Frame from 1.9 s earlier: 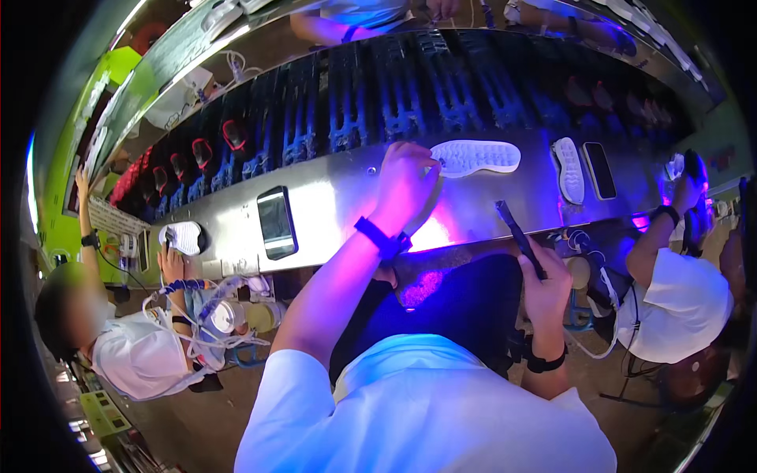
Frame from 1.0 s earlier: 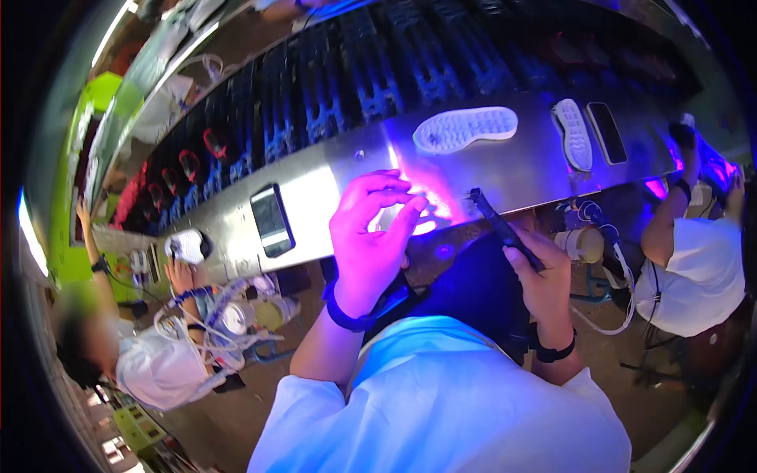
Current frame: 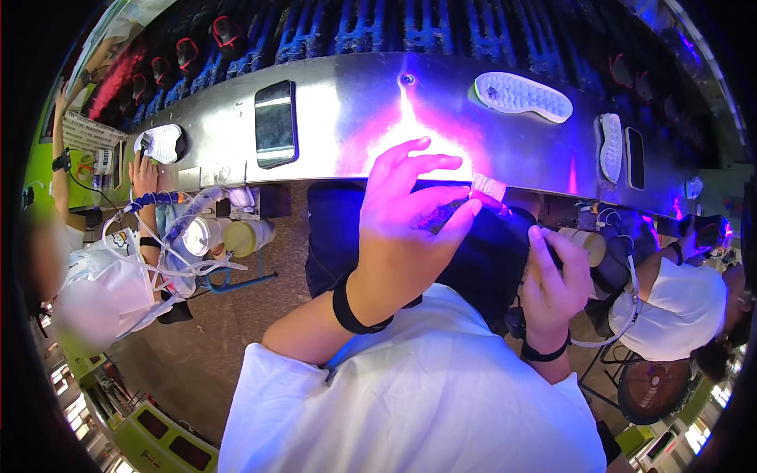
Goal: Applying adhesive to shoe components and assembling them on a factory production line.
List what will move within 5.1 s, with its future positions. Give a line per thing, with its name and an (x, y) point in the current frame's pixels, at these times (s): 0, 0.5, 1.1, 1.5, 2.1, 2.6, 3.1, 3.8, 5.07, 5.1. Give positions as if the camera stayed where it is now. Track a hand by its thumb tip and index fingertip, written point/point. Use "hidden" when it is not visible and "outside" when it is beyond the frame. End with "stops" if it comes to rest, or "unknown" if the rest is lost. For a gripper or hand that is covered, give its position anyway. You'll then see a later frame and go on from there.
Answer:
black-handled glue brush: (515, 219) (504, 218) (526, 213) (534, 207) (520, 210) (509, 214) (507, 208) stops
left hand: (469, 207)/(467, 192) (452, 195)/(448, 190) (438, 174)/(436, 169) (519, 210)/(518, 190) (501, 199)/(497, 188) (484, 192)/(482, 183) (495, 195)/(488, 181) (480, 179)/(472, 170) (481, 181)/(479, 170) (479, 179)/(478, 168)
right hand: (536, 254)/(533, 229) (530, 259)/(517, 225) (533, 240)/(537, 215) (543, 241)/(518, 216) (524, 241)/(508, 223) (527, 241)/(494, 232) (517, 234)/(494, 222) (527, 234)/(491, 236) stops

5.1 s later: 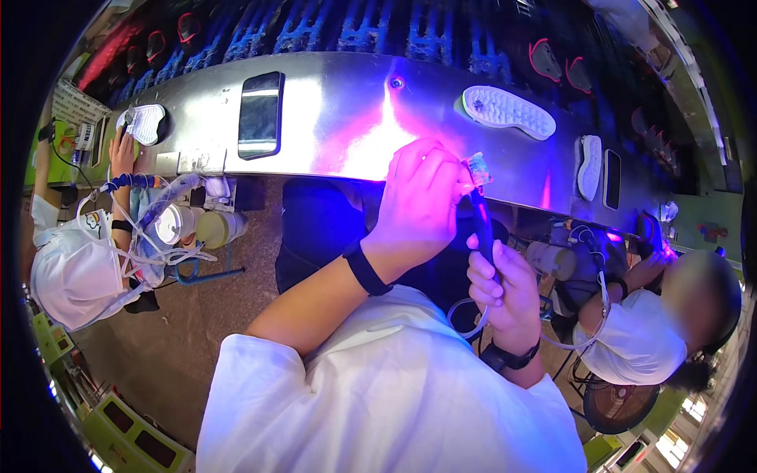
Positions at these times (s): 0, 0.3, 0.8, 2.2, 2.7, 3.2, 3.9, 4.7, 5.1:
black-handled glue brush: (483, 220) (488, 222) (506, 235) (498, 247) (482, 263) (489, 258) (484, 260) (499, 237) (508, 227)
left hand: (461, 188)/(462, 178) (460, 180)/(460, 173) (421, 135)/(418, 133) (455, 223)/(468, 211) (449, 241)/(452, 227) (449, 237)/(455, 223) (439, 237)/(447, 227) (461, 249)/(468, 240) (458, 258)/(464, 252)
right hand: (501, 240)/(468, 239) (508, 243)/(477, 246) (526, 256)/(490, 260) (515, 272)/(522, 251) (500, 287)/(506, 261) (508, 282)/(515, 256) (503, 281)/(506, 257) (508, 266)/(521, 240) (511, 256)/(525, 235)

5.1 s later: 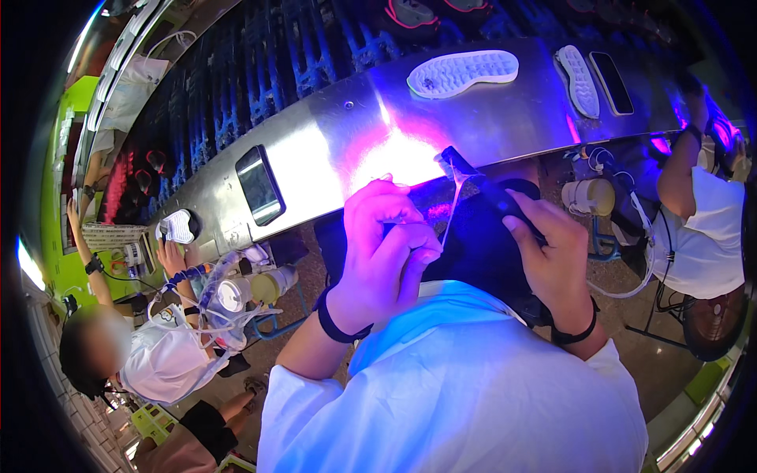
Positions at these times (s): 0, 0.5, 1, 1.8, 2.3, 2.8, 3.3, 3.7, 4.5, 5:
black-handled glue brush: (490, 193) (483, 206) (482, 205) (491, 188) (494, 200) (491, 200) (500, 188) (491, 194) (492, 186) (501, 182)
left hand: (433, 248)/(430, 242) (437, 205)/(446, 184) (442, 205)/(445, 193) (452, 220)/(454, 216) (441, 188)/(448, 165) (436, 184)/(442, 175) (443, 190)/(449, 176) (448, 186)/(455, 167) (439, 171)/(433, 163) (445, 179)/(440, 172)

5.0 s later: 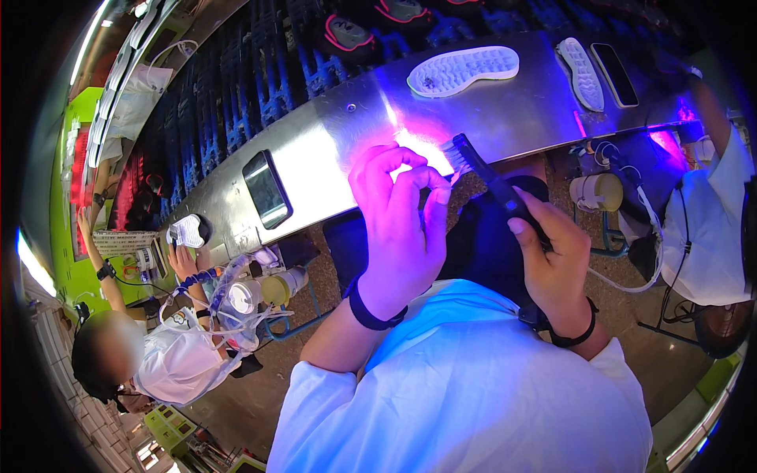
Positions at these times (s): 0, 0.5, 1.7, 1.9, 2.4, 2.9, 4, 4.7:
black-handled glue brush: (499, 189) (500, 197) (481, 221) (478, 230) stops
left hand: (438, 189)/(432, 183) (429, 180)/(419, 175) (431, 219)/(431, 201) (431, 226)/(428, 209) (429, 228)/(432, 209) (426, 217)/(425, 200) (422, 209)/(423, 199) (413, 180)/(412, 171)
right hand: (512, 219)/(517, 189) (526, 223)/(531, 194) (524, 228)/(513, 203) (518, 239)/(508, 214) (522, 240)/(513, 212) (520, 239)/(509, 213) (527, 230)/(513, 210) (532, 233)/(518, 212)

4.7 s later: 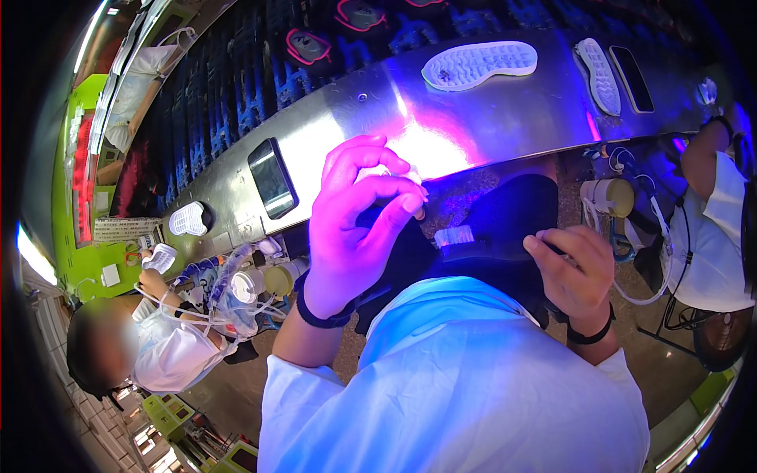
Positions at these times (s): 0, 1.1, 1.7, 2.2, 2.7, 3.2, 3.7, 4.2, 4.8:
black-handled glue brush: (488, 251) (490, 258) (499, 252) (526, 204) (527, 172) (543, 144) (546, 135) (600, 207) (614, 206)
left hand: (416, 202)/(416, 193) (441, 251)/(438, 237) (412, 196)/(416, 180) (458, 86)/(460, 73) (438, 109)/(441, 101) (388, 123)/(416, 114) (296, 246)/(304, 252) (356, 189)/(368, 185) (424, 128)/(428, 126)
right hand: (539, 257)/(528, 238) (536, 259)/(525, 244) (538, 256)/(534, 237) (550, 224)/(553, 199) (546, 191)/(548, 168) (547, 170)/(545, 151) (547, 163)/(547, 142) (582, 258)/(597, 215) (607, 241)/(622, 215)

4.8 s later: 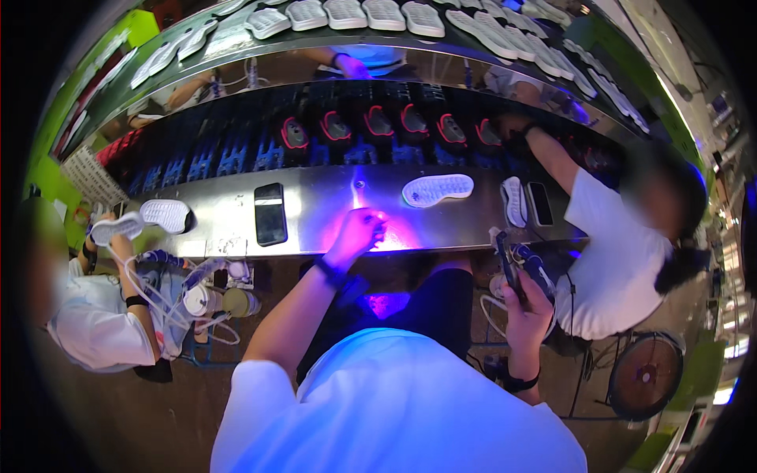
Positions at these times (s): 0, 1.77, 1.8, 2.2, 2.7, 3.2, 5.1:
black-handled glue brush: (509, 266) (496, 241) (501, 245) (500, 238) (477, 231) (431, 242) (456, 279)
black shoe upper with red trim: (336, 128) (289, 145) (294, 145) (330, 135) (366, 185) (382, 258) (403, 252)
left hand: (383, 217)/(385, 218) (289, 112)/(280, 105) (291, 112)/(283, 105) (327, 119)/(318, 112) (385, 200)/(368, 175) (397, 293)/(388, 257) (421, 273)/(419, 235)
right hand: (505, 288)/(514, 270) (492, 261)/(495, 252) (495, 263)/(498, 254) (495, 254)/(496, 247) (474, 244)/(476, 234) (434, 252)/(433, 238) (455, 291)/(452, 277)

